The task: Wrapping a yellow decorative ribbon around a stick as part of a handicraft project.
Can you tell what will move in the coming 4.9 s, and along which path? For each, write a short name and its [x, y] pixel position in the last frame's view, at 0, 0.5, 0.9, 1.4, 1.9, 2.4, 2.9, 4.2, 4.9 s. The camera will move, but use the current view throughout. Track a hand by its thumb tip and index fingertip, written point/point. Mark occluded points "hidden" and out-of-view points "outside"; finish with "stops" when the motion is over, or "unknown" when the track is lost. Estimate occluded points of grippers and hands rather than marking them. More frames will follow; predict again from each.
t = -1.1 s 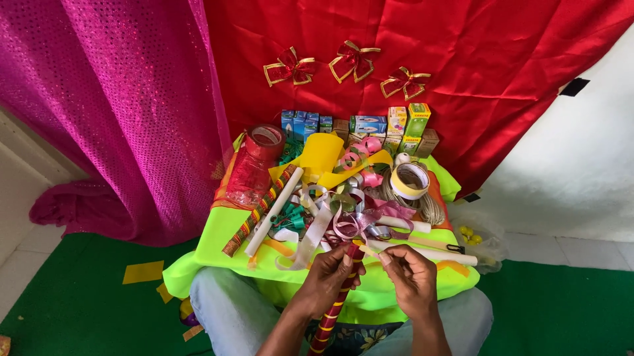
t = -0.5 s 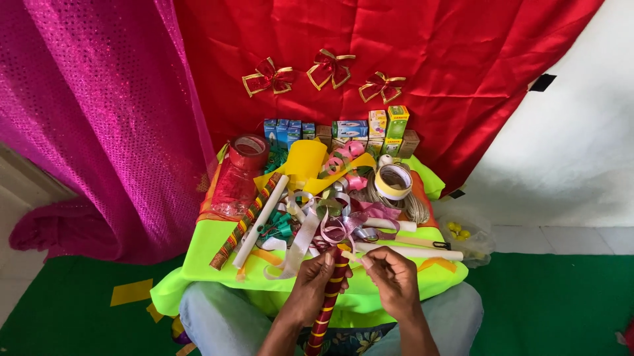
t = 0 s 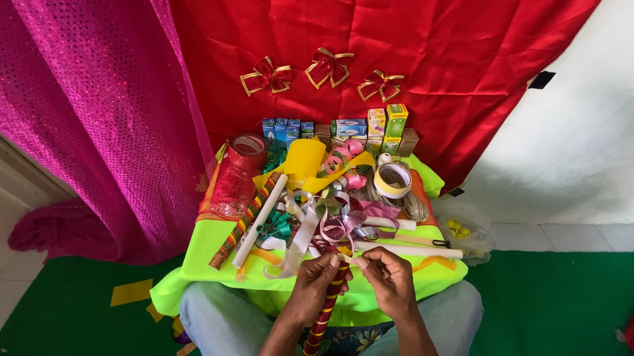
left hand: [340, 258]/[350, 272] [339, 256]/[349, 274] [339, 256]/[349, 276] [338, 256]/[350, 273] [331, 250]/[338, 273] [330, 252]/[343, 272] [321, 251]/[347, 268] [337, 263]/[343, 270] [328, 259]/[341, 274]

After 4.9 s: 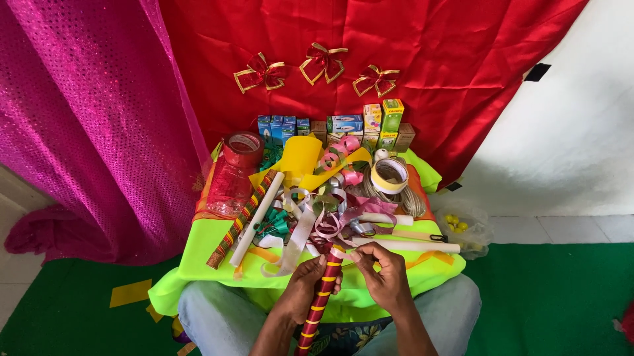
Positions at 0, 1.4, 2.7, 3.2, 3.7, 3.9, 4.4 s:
left hand: [326, 256]/[339, 271] [320, 260]/[337, 263] [314, 255]/[330, 264] [337, 264]/[333, 259] [331, 258]/[333, 253] [326, 255]/[335, 250] [322, 257]/[331, 252]
right hand: [354, 256]/[354, 259] [348, 260]/[354, 269] [346, 262]/[348, 271] [355, 256]/[356, 265] [357, 209]/[367, 192] [353, 231]/[355, 216] [337, 250]/[334, 245]

